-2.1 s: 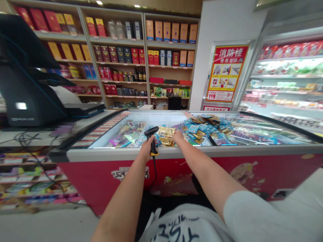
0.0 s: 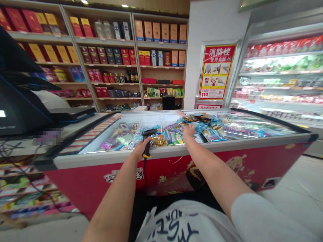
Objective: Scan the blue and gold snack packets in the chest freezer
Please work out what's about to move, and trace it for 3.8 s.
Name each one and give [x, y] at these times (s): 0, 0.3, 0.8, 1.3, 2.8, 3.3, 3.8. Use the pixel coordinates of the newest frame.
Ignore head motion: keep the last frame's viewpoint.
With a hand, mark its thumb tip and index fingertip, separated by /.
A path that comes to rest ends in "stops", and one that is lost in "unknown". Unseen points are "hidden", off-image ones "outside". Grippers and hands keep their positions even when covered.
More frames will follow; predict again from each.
gold snack packet: [159, 141] [159, 140] [163, 135] [166, 132] hidden hidden hidden
right hand: [186, 126]/[188, 120] [161, 137]/[164, 138] [167, 139]/[170, 134] [171, 138]/[170, 135] [192, 123]/[193, 120] unknown

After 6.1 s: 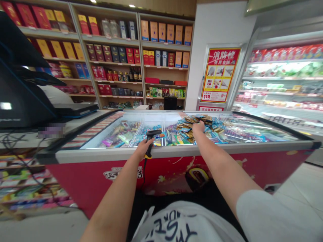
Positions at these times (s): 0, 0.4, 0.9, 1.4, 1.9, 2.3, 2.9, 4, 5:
blue snack packet: hidden [159, 135] [160, 136] [174, 130] [174, 129] [170, 136] [172, 132] [170, 135] [188, 125]
right hand: [195, 123]/[195, 120] [163, 138]/[162, 132] [167, 138]/[165, 137] [177, 133]/[176, 132] [177, 132]/[177, 132] [174, 136]/[174, 134] [176, 133]/[176, 133] [172, 139]/[172, 134] [187, 124]/[189, 120]

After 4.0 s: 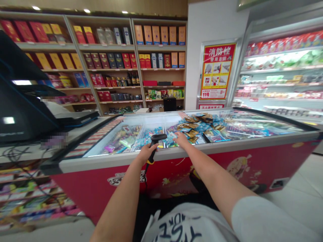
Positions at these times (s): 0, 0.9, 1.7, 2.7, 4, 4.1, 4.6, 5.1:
black and yellow barcode scanner: [155, 143] [153, 141] [133, 144] [154, 145] [152, 144] [152, 144] [145, 143] [129, 145]
blue snack packet: [172, 136] [189, 125] hidden hidden hidden hidden hidden hidden
blue snack packet: hidden hidden [153, 142] [169, 137] [171, 134] [174, 131] hidden hidden
left hand: [159, 144]/[156, 150] [156, 142]/[155, 148] [137, 143]/[138, 148] [158, 146]/[156, 153] [155, 145]/[155, 151] [155, 146]/[155, 152] [149, 145]/[150, 150] [134, 146]/[135, 151]
right hand: [173, 140]/[173, 134] [187, 124]/[189, 119] [153, 147]/[155, 142] [172, 140]/[172, 137] [174, 137]/[174, 134] [178, 132]/[178, 129] unknown

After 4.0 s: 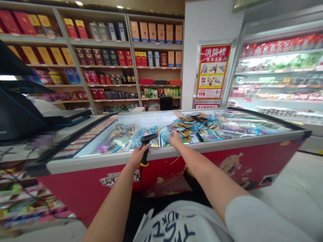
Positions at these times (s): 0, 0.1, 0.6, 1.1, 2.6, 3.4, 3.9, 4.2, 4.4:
black and yellow barcode scanner: [146, 144] [146, 144] [139, 143] [122, 145] [148, 138] [156, 140] [153, 140] [152, 139] [151, 139]
blue snack packet: hidden hidden hidden hidden [163, 137] [169, 132] stops
left hand: [149, 145]/[149, 151] [149, 145]/[149, 151] [142, 145]/[144, 150] [127, 146]/[128, 151] [152, 139]/[151, 145] [159, 140]/[157, 146] [157, 140]/[156, 146] [155, 139]/[156, 144] [155, 138]/[156, 143]
right hand: [169, 137]/[169, 134] [173, 131]/[173, 129] unknown

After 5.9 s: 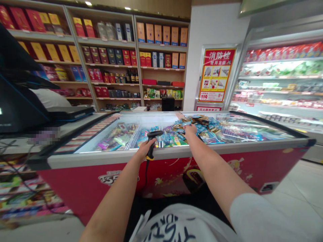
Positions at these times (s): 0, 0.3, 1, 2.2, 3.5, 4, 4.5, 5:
black and yellow barcode scanner: [152, 138] [152, 139] [152, 140] [153, 140] [154, 140] [153, 140] [169, 130] [212, 126]
left hand: [155, 138]/[156, 143] [155, 138]/[156, 143] [156, 139]/[156, 144] [157, 141]/[156, 146] [158, 141]/[156, 146] [158, 140]/[156, 146] [172, 130]/[172, 128] [182, 132]/[182, 134]

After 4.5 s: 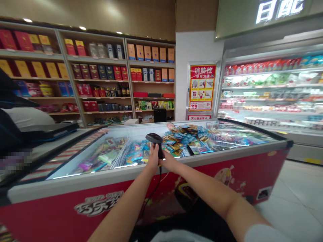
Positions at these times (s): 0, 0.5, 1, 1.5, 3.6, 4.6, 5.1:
black and yellow barcode scanner: [157, 144] [200, 135] [198, 137] [197, 139] [191, 144] stops
left hand: [160, 143]/[161, 141] [171, 144]/[171, 146] [165, 147]/[165, 144] [170, 150]/[172, 144] [161, 145]/[161, 143] [162, 147]/[157, 143] [160, 146]/[158, 144]
right hand: [158, 161]/[155, 152] [196, 143]/[198, 142] [197, 139]/[197, 140] [195, 140]/[194, 140] [188, 144]/[188, 145] [188, 145]/[188, 146] [187, 148]/[189, 150]

